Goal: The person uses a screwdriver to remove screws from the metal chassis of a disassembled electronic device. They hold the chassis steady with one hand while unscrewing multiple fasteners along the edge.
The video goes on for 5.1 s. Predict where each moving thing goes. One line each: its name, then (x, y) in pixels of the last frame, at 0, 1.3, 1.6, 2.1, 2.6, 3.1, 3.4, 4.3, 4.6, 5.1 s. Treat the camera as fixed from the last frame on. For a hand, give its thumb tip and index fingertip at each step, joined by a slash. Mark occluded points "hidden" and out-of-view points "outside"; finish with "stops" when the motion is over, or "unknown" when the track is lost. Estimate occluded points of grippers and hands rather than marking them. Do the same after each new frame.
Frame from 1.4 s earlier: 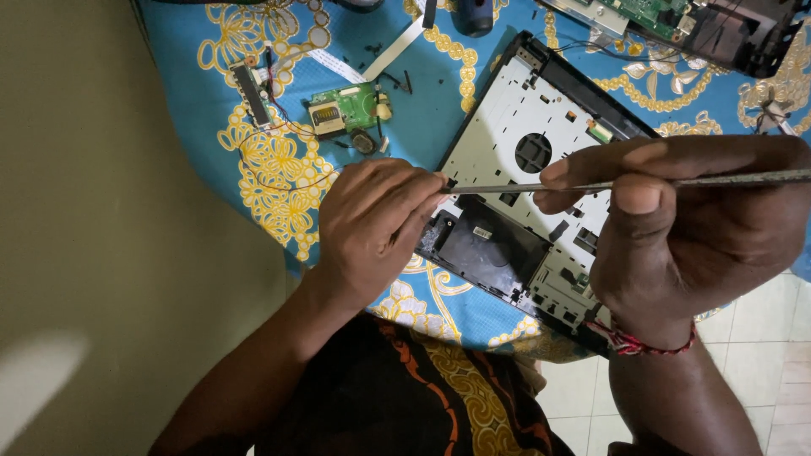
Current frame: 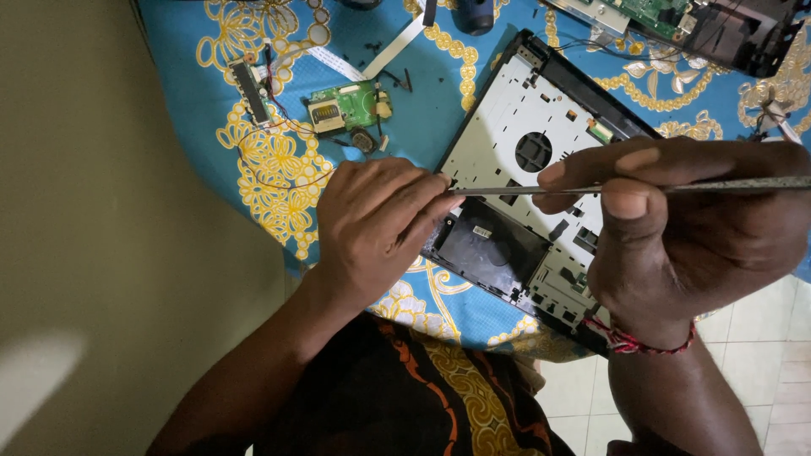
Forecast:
long metal screwdriver: (672, 189) (648, 194) (649, 187) (648, 183) (635, 125) (619, 114) (618, 114) (609, 115) (608, 118) (590, 112)
left hand: (461, 189)/(445, 191) (451, 193)/(445, 187) (451, 193)/(447, 185) (453, 192)/(447, 186) (430, 189)/(424, 170) (442, 201)/(441, 165) stops
right hand: (626, 175)/(629, 173) (592, 184)/(616, 174) (600, 174)/(618, 165) (598, 171)/(612, 166) (596, 114)/(587, 118) (582, 106)/(589, 110) (578, 109)/(585, 109) (570, 109)/(585, 110) (570, 113)/(577, 111) (510, 125)/(526, 129)

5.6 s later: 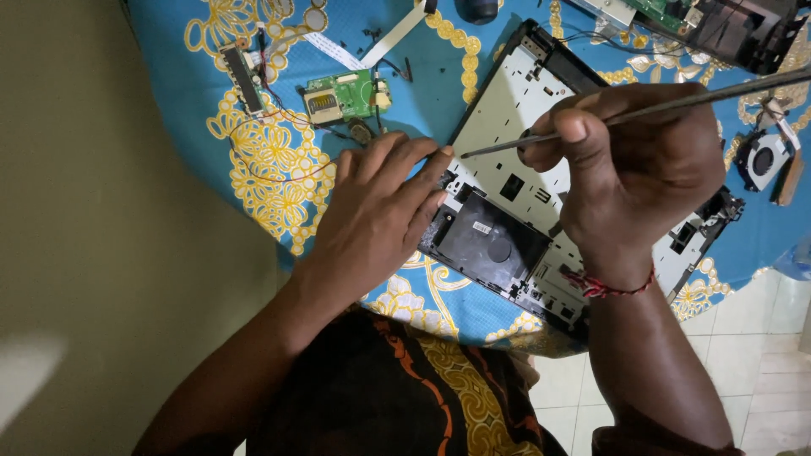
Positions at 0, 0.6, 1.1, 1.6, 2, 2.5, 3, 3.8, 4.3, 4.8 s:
long metal screwdriver: (621, 119) (612, 121) (604, 121) (599, 113) (600, 111) (597, 110) (591, 112) (605, 116) (613, 129) (606, 130)
left hand: (445, 196)/(450, 154) (443, 194)/(449, 153) (441, 193)/(449, 156) (442, 194)/(449, 158) (441, 194)/(448, 156) (439, 193)/(449, 157) (440, 194)/(448, 156) (442, 194)/(450, 154) (438, 179)/(435, 159) (439, 184)/(442, 173)
right hand: (566, 107)/(580, 112) (562, 115)/(559, 118) (545, 114)/(549, 117) (538, 118)/(537, 114) (550, 103)/(544, 117) (553, 107)/(552, 112) (525, 134)/(536, 114) (552, 120)/(574, 110) (560, 127)/(599, 120) (556, 127)/(571, 128)

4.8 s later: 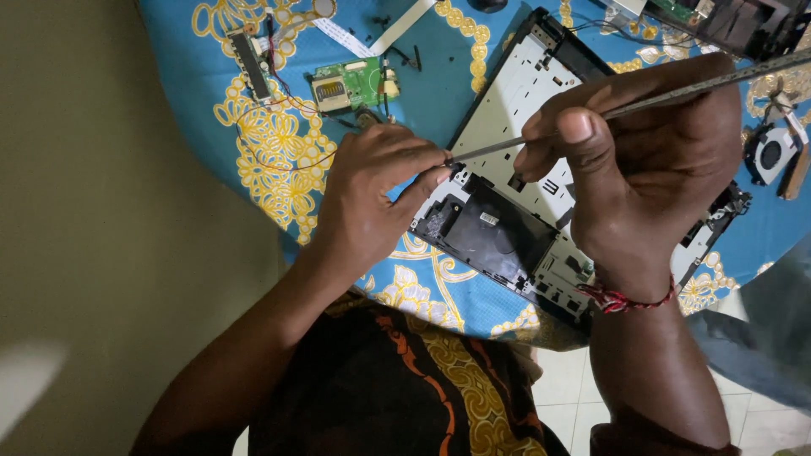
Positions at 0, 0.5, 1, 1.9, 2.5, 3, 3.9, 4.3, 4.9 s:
long metal screwdriver: (621, 110) (634, 112) (635, 117) (622, 127) (627, 124) (617, 131) (606, 133) (600, 133) (626, 123)
right hand: (570, 107)/(583, 110) (587, 108)/(630, 103) (590, 109)/(629, 105) (566, 118)/(602, 118) (572, 114)/(617, 114) (559, 118)/(631, 112) (547, 119)/(605, 122) (539, 120)/(588, 121) (564, 106)/(575, 129)

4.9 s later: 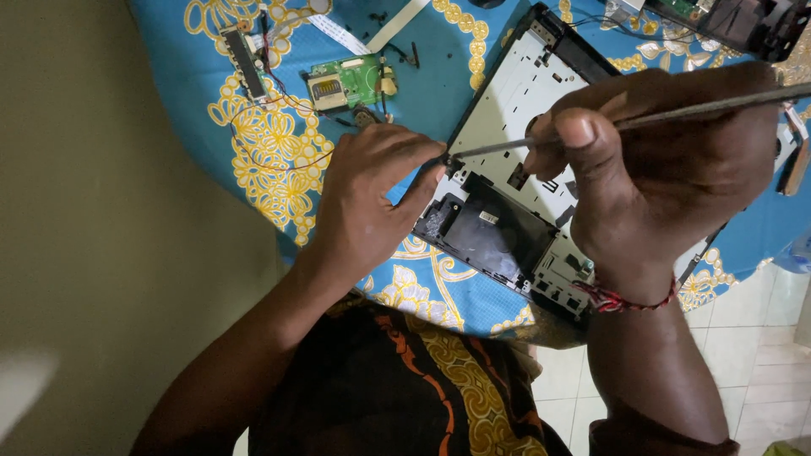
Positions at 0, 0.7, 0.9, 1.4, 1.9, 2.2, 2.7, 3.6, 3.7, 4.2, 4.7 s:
long metal screwdriver: (630, 122) (605, 96) (611, 90) (650, 73) (638, 67) stops
left hand: (440, 169)/(444, 154) (452, 179)/(456, 148) (451, 178)/(455, 150) (446, 178)/(456, 147) stops
right hand: (566, 104)/(577, 127) (544, 91)/(574, 91) (554, 84)/(570, 86) (634, 63)/(650, 56) (620, 58)/(624, 71) (616, 60)/(621, 70) stops

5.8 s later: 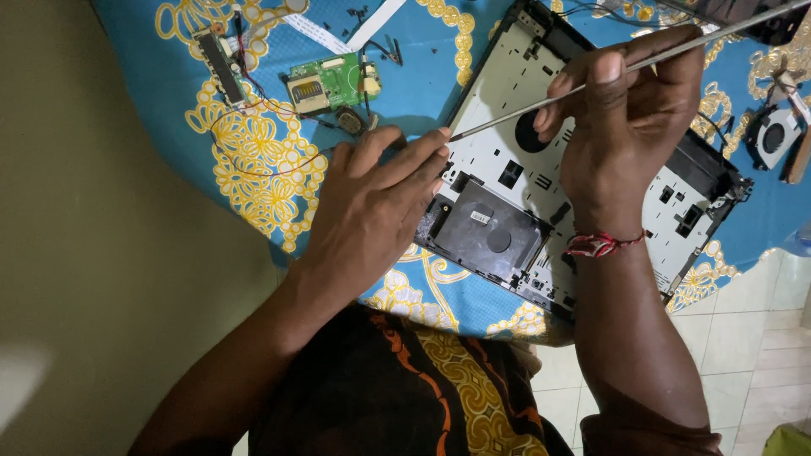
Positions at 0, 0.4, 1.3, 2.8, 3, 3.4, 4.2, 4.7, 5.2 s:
long metal screwdriver: (630, 68) (630, 76) (581, 78) (577, 56) (576, 56) (585, 82) (581, 72) (587, 82) (589, 86)
right hand: (605, 58)/(612, 59) (605, 66)/(621, 65) (531, 104)/(530, 86) (573, 36)/(592, 44) (570, 38)/(588, 43) (533, 85)/(567, 77) (547, 88)/(550, 76) (544, 100)/(545, 87) (542, 103)/(543, 91)

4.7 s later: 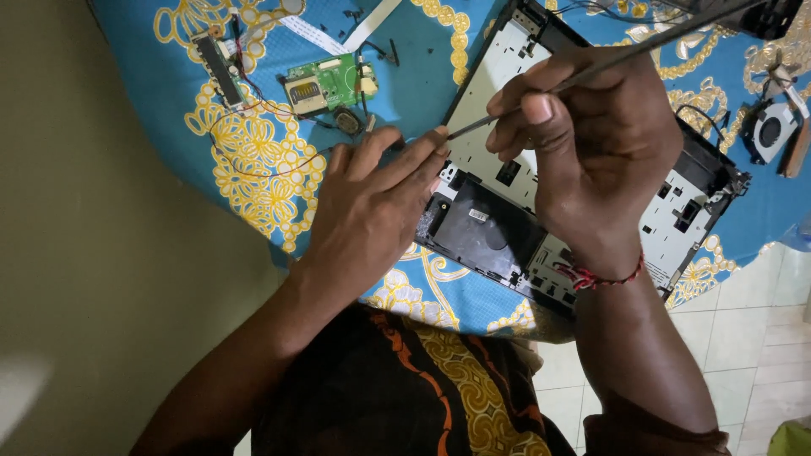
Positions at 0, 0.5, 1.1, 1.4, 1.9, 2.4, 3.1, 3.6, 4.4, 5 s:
long metal screwdriver: (579, 79) (582, 82) (577, 91) (570, 82) (560, 86) (569, 93) (621, 68) (560, 77) (675, 47) (670, 30)
left hand: (435, 175)/(448, 146) (434, 175)/(447, 146) (435, 177)/(447, 146) (433, 177)/(446, 143) (433, 178)/(445, 147) (434, 177)/(445, 151) (405, 164)/(416, 131) (354, 146)/(362, 108) (383, 151)/(389, 113) (461, 121)/(469, 81)
right hand: (537, 96)/(539, 85) (535, 100)/(537, 88) (508, 105)/(536, 96) (511, 101)/(534, 83) (492, 114)/(528, 79) (504, 111)/(501, 107) (595, 78)/(569, 17) (516, 98)/(485, 94) (652, 51)/(617, 46) (652, 33)/(626, 38)

